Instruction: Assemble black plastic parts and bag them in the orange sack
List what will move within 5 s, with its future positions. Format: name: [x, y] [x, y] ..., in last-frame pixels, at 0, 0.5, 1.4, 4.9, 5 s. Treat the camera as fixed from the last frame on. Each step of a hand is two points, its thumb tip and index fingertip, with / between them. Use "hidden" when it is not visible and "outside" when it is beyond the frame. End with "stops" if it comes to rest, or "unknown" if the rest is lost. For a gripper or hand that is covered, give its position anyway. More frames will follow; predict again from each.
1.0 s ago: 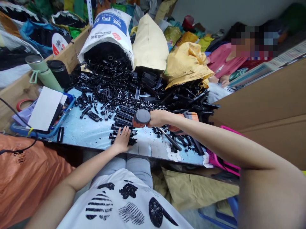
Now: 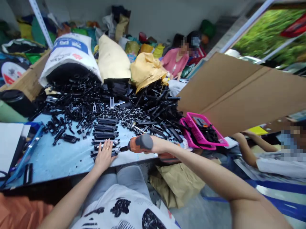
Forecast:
orange and grey cordless drill: [165, 134] [186, 133] [181, 131] [181, 134] [181, 134]
left hand: [116, 154]/[113, 142] [120, 153]/[121, 149] [123, 152]/[120, 151] unknown

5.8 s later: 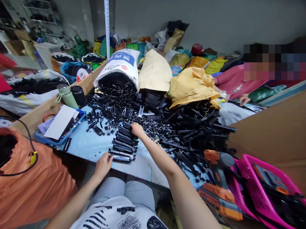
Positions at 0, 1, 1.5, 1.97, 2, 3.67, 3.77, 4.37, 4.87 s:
bunch of assembled black plastic parts: [124, 143] [125, 146] [125, 146] [123, 150] [122, 151] outside outside outside outside
left hand: [112, 156]/[111, 156] [123, 167]/[123, 167] [122, 165]/[123, 167] unknown
right hand: [132, 129]/[131, 127] [129, 137]/[134, 118] [132, 112]/[133, 109] [124, 140]/[129, 135] [124, 141]/[129, 135] outside/[10, 175] [4, 194]/[11, 186] outside/[3, 182] [37, 180]/[31, 173]

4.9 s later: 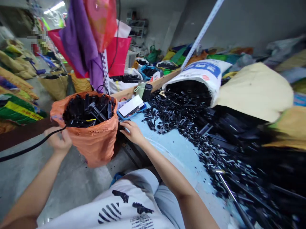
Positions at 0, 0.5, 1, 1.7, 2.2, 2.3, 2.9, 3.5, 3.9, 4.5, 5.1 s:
short black plastic link: hidden hidden [158, 118] [170, 154] [183, 162] [182, 160] [174, 165] [167, 169] [169, 169] hidden hidden
wide black plastic bar: hidden hidden hidden [201, 157] [190, 174] [190, 173] [197, 171] [177, 170] [179, 170] [198, 180] [185, 177]
long black plastic arm: hidden hidden hidden hidden hidden hidden hidden hidden hidden [229, 186] outside
left hand: [71, 131]/[69, 131] [151, 122]/[151, 120] [161, 120]/[158, 120] [174, 154]/[169, 157] [184, 163]/[183, 159] [187, 164]/[187, 158] [195, 166]/[199, 163] [172, 164]/[165, 155] [171, 166]/[164, 157] [195, 179]/[200, 169] [182, 178]/[186, 174]
right hand: [122, 131]/[120, 125] [162, 147]/[160, 145] [211, 133]/[217, 132] [197, 157]/[198, 153] [193, 164]/[189, 156] [196, 163]/[190, 155] [191, 169]/[195, 159] [268, 179]/[284, 173] outside [250, 190]/[243, 184] [279, 187]/[270, 184]

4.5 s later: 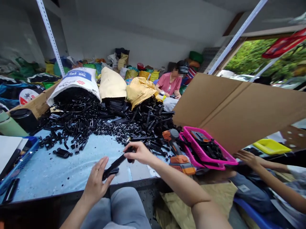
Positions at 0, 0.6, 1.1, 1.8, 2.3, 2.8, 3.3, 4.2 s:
wide black plastic bar: [112, 172] [115, 171] [111, 168] [110, 169] [102, 168] [104, 162] [100, 166] [98, 163]
long black plastic arm: [120, 160] [140, 128] [129, 142] [136, 131] [118, 175] [115, 166] [117, 168] [118, 161]
left hand: [110, 173]/[109, 161] [112, 174]/[114, 167] [107, 171]/[111, 166] [112, 170]/[113, 166] [110, 167]/[112, 163] [115, 172]/[112, 156] [117, 173]/[113, 161] [111, 152]/[109, 152]
right hand: [126, 152]/[125, 149] [132, 136]/[132, 136] [134, 146]/[136, 145] [136, 140]/[134, 140] [120, 175]/[122, 171] [118, 168]/[121, 165] [120, 169]/[123, 167] [119, 163]/[122, 161]

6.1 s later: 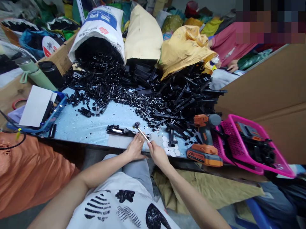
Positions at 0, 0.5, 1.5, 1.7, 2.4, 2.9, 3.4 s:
small black-handled hammer: [147, 140] [162, 136] stops
wide black plastic bar: [116, 130] [116, 134] [123, 136] [123, 136] [123, 136] [123, 136] [125, 137]
long black plastic arm: [135, 134] [130, 142] [137, 137] stops
left hand: [148, 158]/[146, 137] [124, 143]/[122, 134] [125, 115]/[124, 110] [121, 102]/[124, 101] [109, 130]/[110, 130] [113, 133]/[114, 133] [123, 139]/[125, 133]
right hand: [148, 143]/[149, 147] [131, 143]/[134, 138] [137, 143]/[139, 140] [138, 138]/[139, 135] [139, 104]/[139, 104] [137, 133]/[137, 133] [134, 139]/[131, 136]

